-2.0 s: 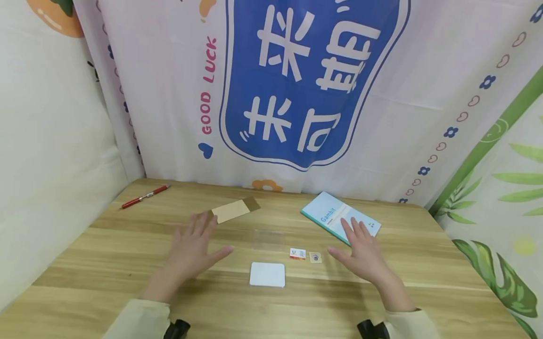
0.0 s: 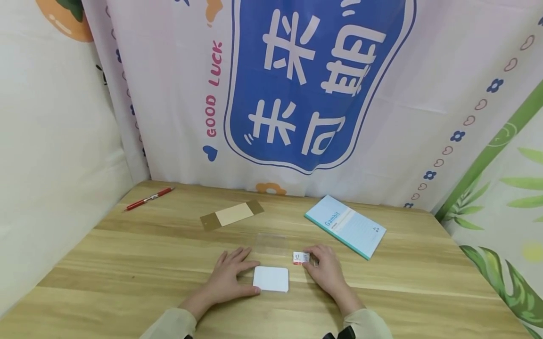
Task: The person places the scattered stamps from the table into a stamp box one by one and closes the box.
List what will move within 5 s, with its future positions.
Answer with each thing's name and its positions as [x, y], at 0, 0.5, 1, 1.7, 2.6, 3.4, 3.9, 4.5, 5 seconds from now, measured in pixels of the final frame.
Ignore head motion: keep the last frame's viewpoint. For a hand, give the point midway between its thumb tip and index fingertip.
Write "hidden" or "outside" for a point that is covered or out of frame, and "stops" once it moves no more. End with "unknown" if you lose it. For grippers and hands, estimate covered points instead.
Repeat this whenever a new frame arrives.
white stamp with red stripe: [301, 258] [301, 257] [285, 253] [267, 275] [264, 278] stops
right hand: [296, 256] [295, 255] [281, 252] [263, 270] [260, 273] [310, 249] [316, 257] [313, 260] [313, 260]

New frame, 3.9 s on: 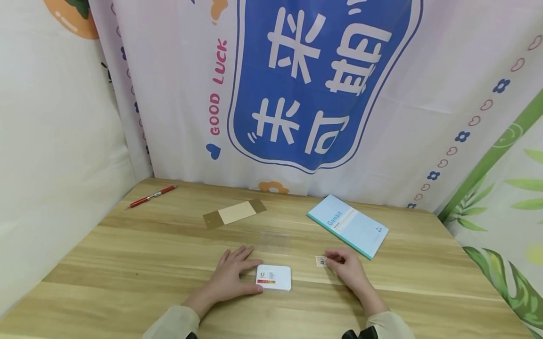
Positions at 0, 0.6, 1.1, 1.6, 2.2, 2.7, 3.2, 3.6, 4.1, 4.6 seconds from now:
small beige stamp: [322, 261] [322, 261] [323, 262] [323, 262] [323, 260] [324, 259] [291, 269] [285, 274] stops
right hand: [318, 256] [315, 260] [315, 260] [315, 261] [316, 260] [314, 257] [285, 264] [277, 272] [277, 273] [284, 250]

